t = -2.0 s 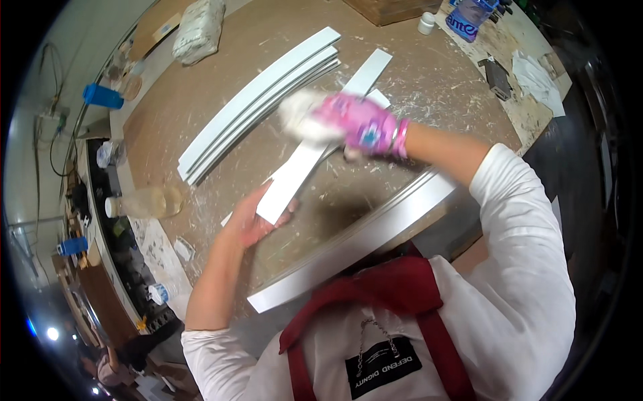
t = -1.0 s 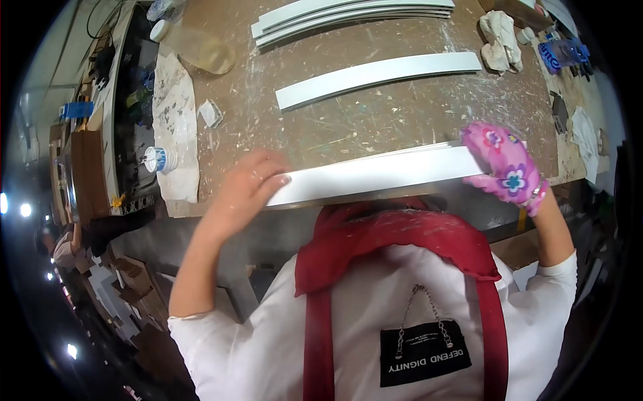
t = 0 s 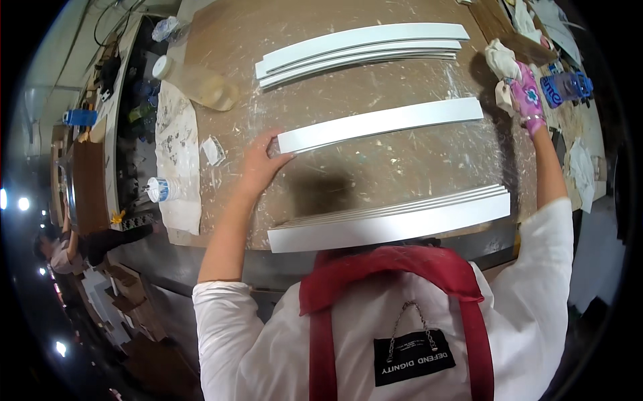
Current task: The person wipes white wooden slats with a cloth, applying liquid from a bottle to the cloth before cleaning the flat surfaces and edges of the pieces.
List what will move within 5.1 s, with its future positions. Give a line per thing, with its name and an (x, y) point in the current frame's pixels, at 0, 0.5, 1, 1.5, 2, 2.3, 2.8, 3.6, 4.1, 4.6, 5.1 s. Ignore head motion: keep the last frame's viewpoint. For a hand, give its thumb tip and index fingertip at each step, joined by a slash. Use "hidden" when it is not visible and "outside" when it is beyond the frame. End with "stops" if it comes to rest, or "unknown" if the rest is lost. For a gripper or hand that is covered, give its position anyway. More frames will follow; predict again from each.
off-white wiping cloth: (503, 70) (369, 118) (442, 106) (531, 107) (460, 74) (489, 83) (503, 101) (503, 101) (500, 89) (415, 221) (495, 209)
white wooden slat: (380, 120) (354, 126) (364, 121) (401, 111) (389, 122) (389, 114) (355, 176) (388, 217) (390, 226) stops
left hand: (290, 158)/(281, 137) (293, 158)/(283, 137) (283, 161)/(277, 139) (309, 146)/(311, 142) (326, 135)/(337, 147) (313, 126)/(328, 144) (251, 189)/(263, 199) (292, 254)/(291, 224) (338, 257)/(333, 210) (344, 239)/(334, 214) (347, 238)/(336, 208)
right hand: (505, 78)/(506, 59) (387, 118)/(382, 107) (469, 110)/(458, 90) (530, 116)/(529, 100) (464, 94)/(456, 69) (488, 97)/(484, 61) (450, 193)/(448, 146) (445, 230)/(440, 179) (496, 88)/(501, 69) (432, 241)/(414, 220) (499, 221)/(497, 191)

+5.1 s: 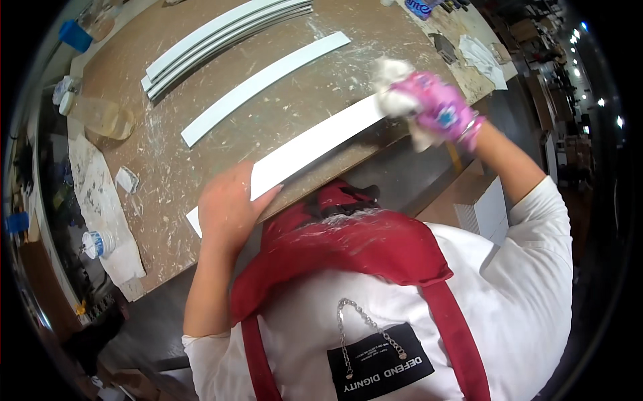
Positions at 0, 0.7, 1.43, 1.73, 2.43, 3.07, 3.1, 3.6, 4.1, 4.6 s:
off-white wiping cloth: (399, 92) (248, 135) (157, 137) (228, 37) (240, 77) (315, 47) (323, 42) (363, 40) (360, 35) (358, 34)
white wooden slat: (259, 79) (259, 79) (259, 79) (259, 79) (230, 103) (258, 87) (260, 85) (269, 83) (278, 77) (278, 77)
left hand: (273, 189)/(250, 165) (284, 172)/(302, 139) (102, 160)/(121, 138) (190, 138)/(168, 114) (201, 151)/(174, 126) (195, 154)/(172, 127) (196, 154)/(173, 127) (192, 141)/(188, 129) (272, 71)/(264, 73) (330, 39)/(325, 40)
right hand: (414, 110)/(396, 84) (341, 111)/(335, 84) (250, 66)/(227, 34) (245, 44)/(234, 24) (257, 90)/(252, 90) (335, 48)/(325, 34) (339, 48)/(329, 35) (352, 47)/(348, 28) stops

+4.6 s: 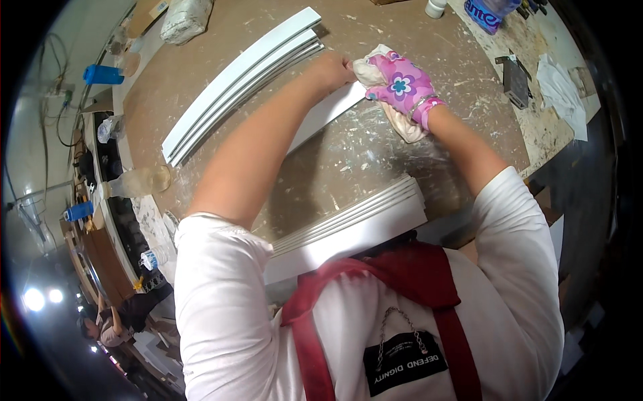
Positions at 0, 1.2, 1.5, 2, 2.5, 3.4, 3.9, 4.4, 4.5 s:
off-white wiping cloth: (380, 82) (196, 205) (308, 111) (318, 106) (313, 107) (206, 187) (221, 176) (243, 151) (232, 154)
clear bottle of yellowish liquid with white cap: (139, 182) (139, 182) (139, 182) (139, 182) (139, 182) (141, 198) (136, 192) (135, 171) (134, 171)
white wooden slat: (316, 117) (239, 162) (223, 193) (192, 198) (162, 225) stops
left hand: (355, 77)/(350, 78) (205, 199)/(221, 200) (215, 203)/(230, 206) (214, 203)/(202, 187) (187, 190)/(182, 181) (143, 195)/(138, 180) (137, 188)/(133, 171) (155, 166)/(137, 160) (157, 172)/(136, 168)
right hand: (373, 92)/(376, 63) (218, 207)/(208, 190) (302, 114)/(288, 99) (303, 95)/(300, 79) (299, 95)/(298, 84) (202, 166)/(202, 169) (216, 156)/(217, 161) (234, 121)/(228, 126) (220, 129)/(221, 124)

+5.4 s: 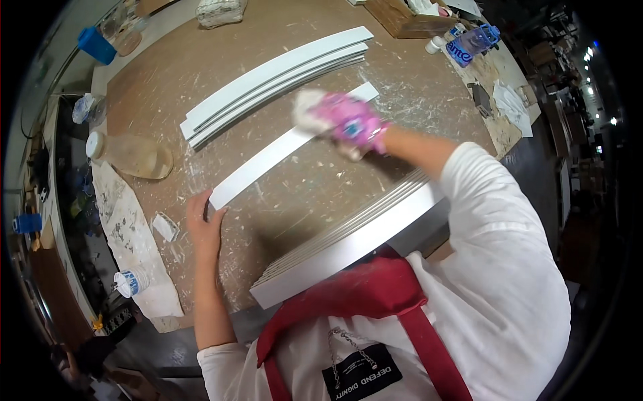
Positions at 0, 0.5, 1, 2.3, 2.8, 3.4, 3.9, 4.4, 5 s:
off-white wiping cloth: (316, 114) (340, 95) (427, 104) (496, 133) (437, 96) (349, 112) (251, 182) (378, 95) (248, 168)
white wooden slat: (285, 145) (291, 140) (310, 128) (362, 225) (361, 242) stops
white wooden slat: (273, 67) (273, 67) (273, 67) (273, 67) (278, 61) (304, 152) (323, 139) (307, 150) (329, 124)
left hand: (220, 211)/(207, 191) (214, 216)/(203, 198) (264, 166)/(256, 143) (335, 270)/(326, 232) (220, 134)/(198, 107) (247, 207)/(231, 185) (245, 207)/(213, 180) (240, 212)/(213, 182) (235, 198)/(251, 208)
right hand: (317, 120)/(322, 124) (353, 100)/(351, 87) (432, 93)/(423, 78) (504, 131)/(503, 107) (451, 87)/(437, 63) (363, 106)/(335, 94) (268, 186)/(262, 185) (386, 99)/(380, 87) (283, 179)/(259, 168)

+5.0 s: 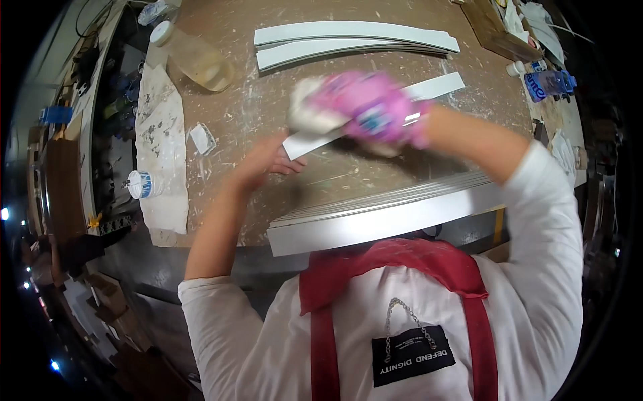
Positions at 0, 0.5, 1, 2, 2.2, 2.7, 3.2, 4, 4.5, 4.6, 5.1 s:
off-white wiping cloth: (314, 106) (315, 132) (415, 98) (333, 113) (450, 102) (488, 120) (484, 113) (393, 159) (259, 152) (357, 58) (471, 93)
white wooden slat: (402, 98) (389, 105) (369, 101) (368, 100) (368, 102) (368, 93) (388, 196) (378, 223) stops
left hand: (287, 132)/(299, 148) (289, 129)/(302, 146) (280, 123)/(275, 113) (289, 137)/(274, 97) (288, 137)/(284, 108) (352, 112)/(352, 84) (371, 225)/(380, 186) (437, 218)/(448, 188) (447, 228)/(448, 187) (416, 191)/(410, 156) (311, 55)/(309, 23)
right hand: (346, 129)/(325, 110) (343, 142)/(327, 138) (422, 98)/(408, 80) (353, 123)/(334, 110) (451, 97)/(441, 80) (494, 113)/(493, 97) (489, 111)/(491, 95) (428, 165)/(402, 153) (272, 157)/(241, 143) (355, 64)/(336, 55) (472, 78)/(468, 69)

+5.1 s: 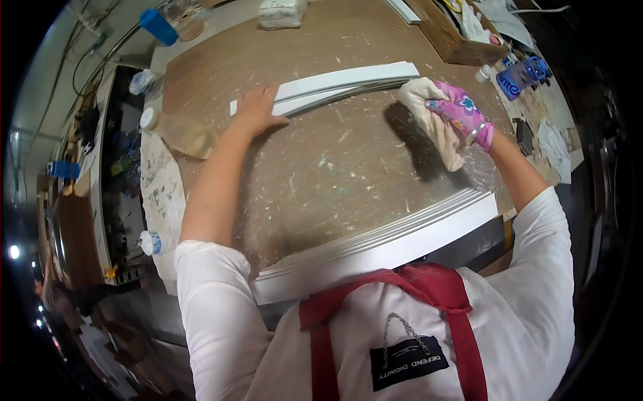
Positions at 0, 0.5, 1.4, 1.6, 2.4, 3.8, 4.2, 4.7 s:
off-white wiping cloth: (432, 118) (352, 127) (266, 188) (308, 161) (294, 166) (481, 131) (474, 146) (474, 147)
white wooden slat: (321, 81) (325, 155) (335, 153) (336, 147) (329, 152) (351, 135) (399, 236) (389, 244)
left hand: (281, 115)/(274, 85) (300, 179)/(290, 160) (263, 199)/(256, 182) (264, 202)/(256, 184) (259, 194)/(273, 204) (292, 182)/(292, 155) (310, 289)/(317, 252) (324, 291)/(326, 250)
right hand: (429, 103)/(424, 94) (361, 138)/(353, 126) (275, 199)/(267, 194) (321, 177)/(320, 168) (316, 185)/(303, 174) (476, 123)/(476, 112) (480, 134)/(480, 119) (478, 130)/(481, 116)

